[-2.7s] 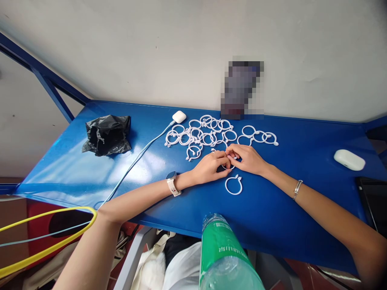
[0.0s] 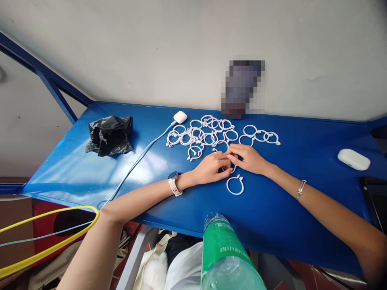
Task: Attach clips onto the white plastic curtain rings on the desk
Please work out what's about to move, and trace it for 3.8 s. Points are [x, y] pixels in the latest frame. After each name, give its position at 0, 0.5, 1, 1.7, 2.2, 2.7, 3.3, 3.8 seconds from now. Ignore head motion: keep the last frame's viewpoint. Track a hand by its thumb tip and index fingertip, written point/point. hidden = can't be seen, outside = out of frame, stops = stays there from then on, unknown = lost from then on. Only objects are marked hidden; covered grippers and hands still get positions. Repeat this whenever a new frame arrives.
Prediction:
white plastic curtain ring: [229, 166] [229, 166] [229, 166] [229, 166] [229, 165] [229, 155] [225, 149] [227, 152]
left hand: [233, 169]/[227, 173] [233, 169]/[227, 173] [234, 168]/[227, 173] [234, 170]/[227, 173] [234, 172]/[228, 173] [229, 152]/[223, 159] [225, 149]/[224, 146] [232, 163]/[232, 146]
right hand: [226, 156]/[229, 160] [227, 155]/[229, 160] [227, 156]/[229, 160] [227, 155]/[229, 160] [228, 157]/[228, 159] [231, 155]/[226, 152] [232, 149]/[228, 147] [234, 147]/[231, 147]

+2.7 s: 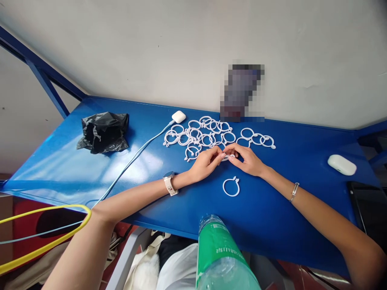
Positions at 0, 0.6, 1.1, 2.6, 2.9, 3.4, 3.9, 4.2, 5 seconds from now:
white plastic curtain ring: [226, 157] [223, 151] [224, 154] [225, 155] [236, 144] [244, 142] stops
left hand: [227, 154]/[221, 160] [223, 150]/[221, 148] [229, 165]/[229, 148] [230, 164]/[228, 149] [233, 169]/[229, 156] [229, 173]/[226, 172] [230, 173]/[226, 173] [234, 181]/[227, 175] [231, 173]/[226, 174]
right hand: [228, 157]/[224, 153] [230, 151]/[225, 149] [232, 149]/[229, 149] [232, 150]/[230, 150] [243, 140]/[243, 140] [251, 135]/[249, 135] [252, 136]/[249, 138] [248, 137]/[245, 141] [235, 145]/[232, 148]

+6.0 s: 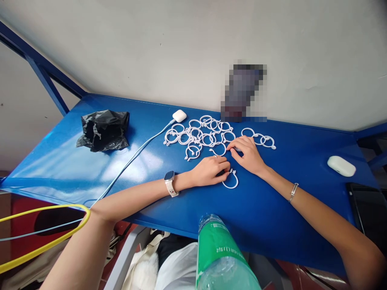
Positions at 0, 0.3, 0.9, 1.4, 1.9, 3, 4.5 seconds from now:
white plastic curtain ring: [230, 180] [230, 180] [230, 180] [230, 179] [230, 179] [229, 170] [227, 162]
left hand: [230, 173]/[226, 174] [230, 173]/[226, 174] [230, 172]/[226, 173] [230, 172]/[226, 174] [230, 172]/[226, 173] [228, 164]/[224, 166] [233, 168]/[226, 157]

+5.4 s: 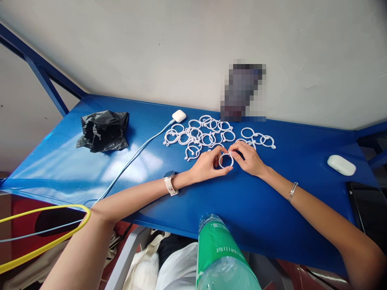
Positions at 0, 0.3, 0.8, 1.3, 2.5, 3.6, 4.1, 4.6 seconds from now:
white plastic curtain ring: [226, 161] [225, 161] [226, 162] [226, 163] [229, 174] stops
left hand: [234, 169]/[228, 156] [234, 170]/[227, 157] [235, 171]/[227, 160] [235, 171]/[227, 160] [226, 165]/[223, 165] stops
right hand: [231, 152]/[229, 154] [230, 152]/[228, 155] [229, 152]/[229, 156] [230, 154]/[229, 156] [227, 156]/[229, 159] [226, 156]/[228, 161] stops

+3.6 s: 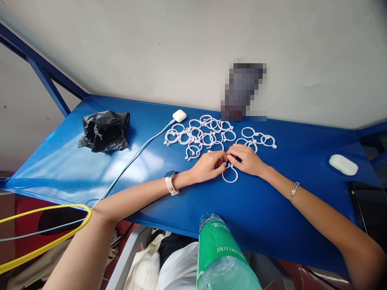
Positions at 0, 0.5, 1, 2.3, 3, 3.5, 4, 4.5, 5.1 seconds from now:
left hand: [226, 164]/[224, 165] [225, 164]/[224, 165] [226, 164]/[224, 165] [225, 164]/[224, 164] [225, 164]/[224, 164] [226, 164]/[224, 165] [226, 164]/[224, 164] [226, 163]/[225, 165] [233, 176]/[229, 172]

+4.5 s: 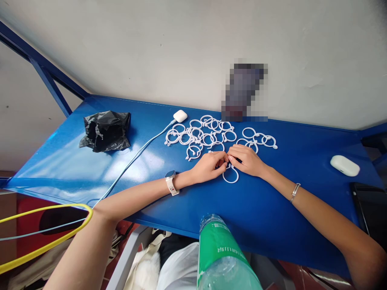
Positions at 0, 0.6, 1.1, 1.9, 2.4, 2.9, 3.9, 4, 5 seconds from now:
white plastic curtain ring: [230, 175] [233, 178] [232, 177] [230, 165] [227, 161] [227, 160] stops
left hand: [226, 164]/[226, 165] [234, 177]/[230, 172] [235, 188]/[226, 179] [236, 166]/[221, 170] [230, 153]/[222, 167] [235, 165]/[219, 169] [234, 160]/[223, 170] stops

